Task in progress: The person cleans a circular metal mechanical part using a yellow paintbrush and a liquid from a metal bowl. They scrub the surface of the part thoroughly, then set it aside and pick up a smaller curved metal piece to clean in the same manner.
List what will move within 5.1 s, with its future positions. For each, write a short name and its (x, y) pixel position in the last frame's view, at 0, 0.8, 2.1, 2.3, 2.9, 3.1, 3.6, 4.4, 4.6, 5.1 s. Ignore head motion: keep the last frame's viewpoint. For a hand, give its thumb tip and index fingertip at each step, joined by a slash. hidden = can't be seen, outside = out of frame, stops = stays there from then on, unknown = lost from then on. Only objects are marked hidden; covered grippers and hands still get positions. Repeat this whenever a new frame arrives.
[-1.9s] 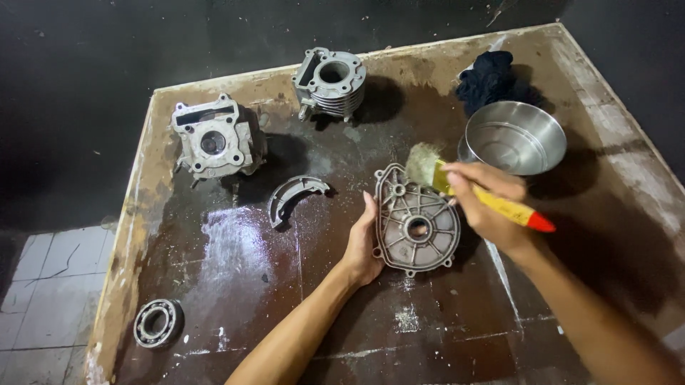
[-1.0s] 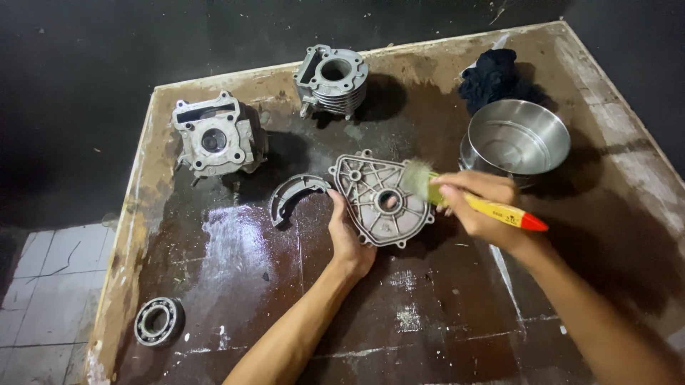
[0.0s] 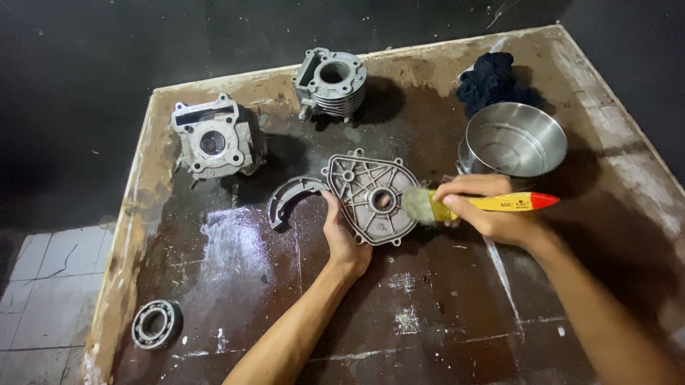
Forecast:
yellow paintbrush with red tip: (478, 203) (460, 215) (456, 215) (453, 221) (551, 134) (528, 130) (567, 105) (455, 209) (448, 221) (456, 208)
round ribbed metal gearbox cover: (375, 199) (404, 218) (413, 222) (409, 222) (405, 218) (404, 219) (401, 216) (413, 232) (410, 230) (411, 225)
left hand: (323, 192)/(359, 177) (354, 193)/(396, 195) (368, 195)/(402, 194) (363, 195)/(397, 195) (357, 191)/(397, 191) (356, 192)/(395, 192) (352, 189)/(391, 192) (373, 204)/(400, 207) (369, 203)/(397, 206) (368, 200)/(396, 201)
right hand: (447, 205)/(439, 203) (431, 201)/(423, 197) (438, 198)/(430, 189) (423, 210)/(413, 199) (525, 123)/(535, 119) (528, 127)/(538, 139) (545, 99)/(544, 97) (434, 200)/(429, 193) (423, 209)/(420, 202) (436, 190)/(434, 183)

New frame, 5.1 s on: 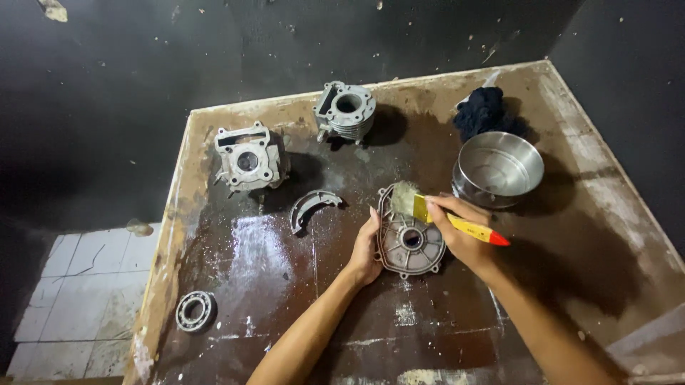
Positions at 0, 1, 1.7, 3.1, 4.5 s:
left hand: (372, 210)/(397, 212) (369, 211)/(393, 214) (373, 212)/(395, 209) (358, 207)/(383, 202) (368, 213)/(390, 211)
right hand: (432, 204)/(430, 198) (419, 223)/(416, 217) (420, 212)/(417, 202) (422, 217)/(416, 209) (427, 214)/(422, 209)

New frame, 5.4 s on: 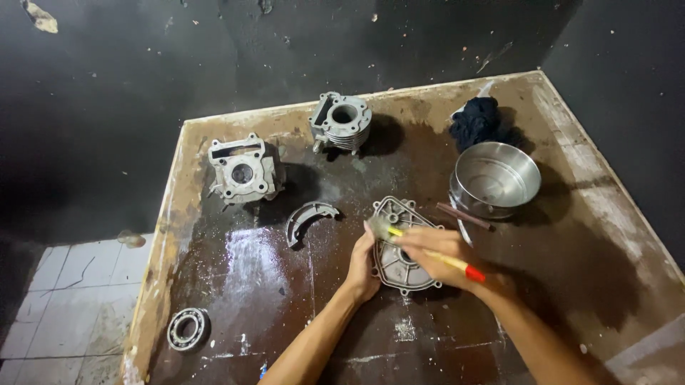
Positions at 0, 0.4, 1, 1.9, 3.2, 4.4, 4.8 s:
yellow paintbrush with red tip: (426, 250) (429, 247) (449, 229) (459, 241) (440, 252) (428, 258) (442, 239)
round ribbed metal gearbox cover: (405, 245) (396, 237) (390, 230) (394, 233) (377, 250) (383, 246) (372, 252)
left hand: (367, 227)/(389, 222) (354, 220)/(381, 217) (348, 217)/(371, 210) (375, 216)/(344, 204) (337, 253)/(372, 256) (325, 308)/(357, 305) (340, 293)/(371, 288)
right hand: (407, 250)/(398, 240) (408, 239)/(399, 229) (429, 218)/(425, 213) (431, 222)/(425, 213) (418, 236)/(415, 233) (404, 253)/(398, 246) (421, 228)/(416, 222)

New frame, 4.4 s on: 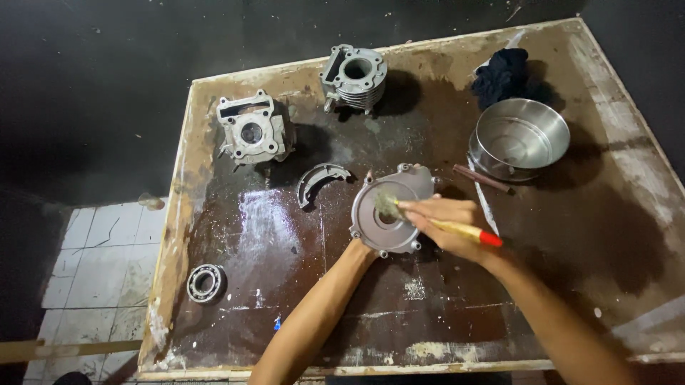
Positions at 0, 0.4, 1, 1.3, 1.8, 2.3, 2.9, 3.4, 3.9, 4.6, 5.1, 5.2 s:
yellow paintbrush with red tip: (437, 221) (451, 201) (439, 217) (425, 225) (433, 241) (468, 236) (540, 229) (673, 283) (673, 271) (432, 205) (470, 187) (524, 154)
round ribbed metal gearbox cover: (392, 211) (380, 216) (386, 219) (382, 220) (387, 220) (429, 199) (496, 207) (620, 250) (624, 250) (577, 266) stops
curved metal brake shoe: (318, 178) (318, 178) (318, 178) (318, 178) (318, 178) (318, 178) (318, 178) (318, 178) (318, 178) (321, 182) (321, 165) (333, 175)
left hand: (333, 270)/(365, 268) (348, 257)/(379, 252) (375, 203)/(408, 195) (377, 201)/(404, 191) (355, 186)/(392, 172) (395, 182)/(365, 165) (431, 182)/(432, 171) (551, 219)/(531, 223) (557, 224)/(545, 195) (323, 196)/(310, 168) (327, 182)/(314, 159) (336, 176)/(335, 163)
right hand: (412, 216)/(405, 209) (430, 189)/(425, 183) (418, 203)/(410, 194) (405, 213)/(398, 206) (402, 227)/(409, 227) (444, 228)/(451, 220) (512, 216)/(518, 222) (651, 265)/(663, 295) (649, 259)/(664, 279) (413, 193)/(421, 199) (450, 175)/(450, 178) (517, 142)/(517, 148)

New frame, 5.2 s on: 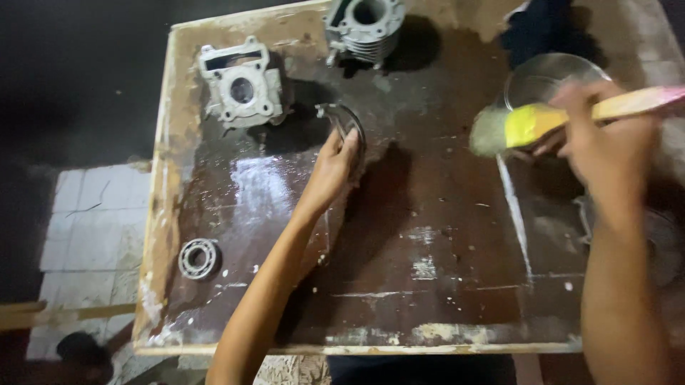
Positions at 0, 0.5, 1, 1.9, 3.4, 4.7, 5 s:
yellow paintbrush with red tip: (573, 114) (600, 94) (491, 152) (481, 176) (485, 179) (474, 190) (475, 188)
curved metal brake shoe: (349, 130) (414, 166) (425, 170) (419, 169) (413, 167) (408, 168) (416, 170)
left hand: (352, 131)/(352, 117) (397, 147)/(427, 165) (403, 154)/(434, 171) (396, 153)/(427, 167) (393, 149)/(424, 163) (391, 157)/(418, 158) (396, 155)/(421, 172)
right hand: (567, 99)/(564, 106) (595, 82)/(598, 98) (488, 143)/(492, 150) (481, 171)/(486, 169) (473, 183)/(474, 187) (472, 183)/(475, 182) (478, 178)/(482, 181)

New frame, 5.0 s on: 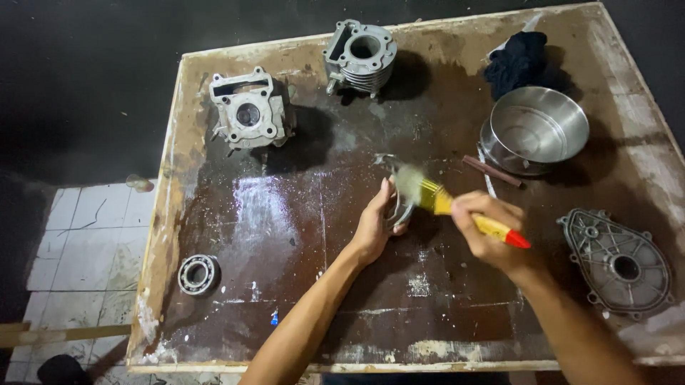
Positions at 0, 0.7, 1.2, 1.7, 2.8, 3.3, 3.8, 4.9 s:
yellow paintbrush with red tip: (460, 211) (454, 228) (451, 233) (460, 214) (450, 216) (456, 209) (465, 207) (445, 220)
curved metal brake shoe: (404, 194) (392, 188) (389, 193) (398, 202) (393, 189) (393, 177) stops
left hand: (384, 180)/(409, 195) (381, 181)/(402, 185) (389, 183)/(403, 177) (393, 187)/(411, 181) (371, 182)/(384, 177) (376, 179)/(391, 175) (375, 177)/(392, 170) (371, 176)/(403, 171)
right hand: (462, 202)/(467, 205) (445, 224)/(449, 226) (448, 226)/(451, 226) (449, 225)/(455, 224) (440, 219)/(442, 221) (470, 200)/(469, 202) (458, 207)/(459, 206) (438, 219)/(442, 224)

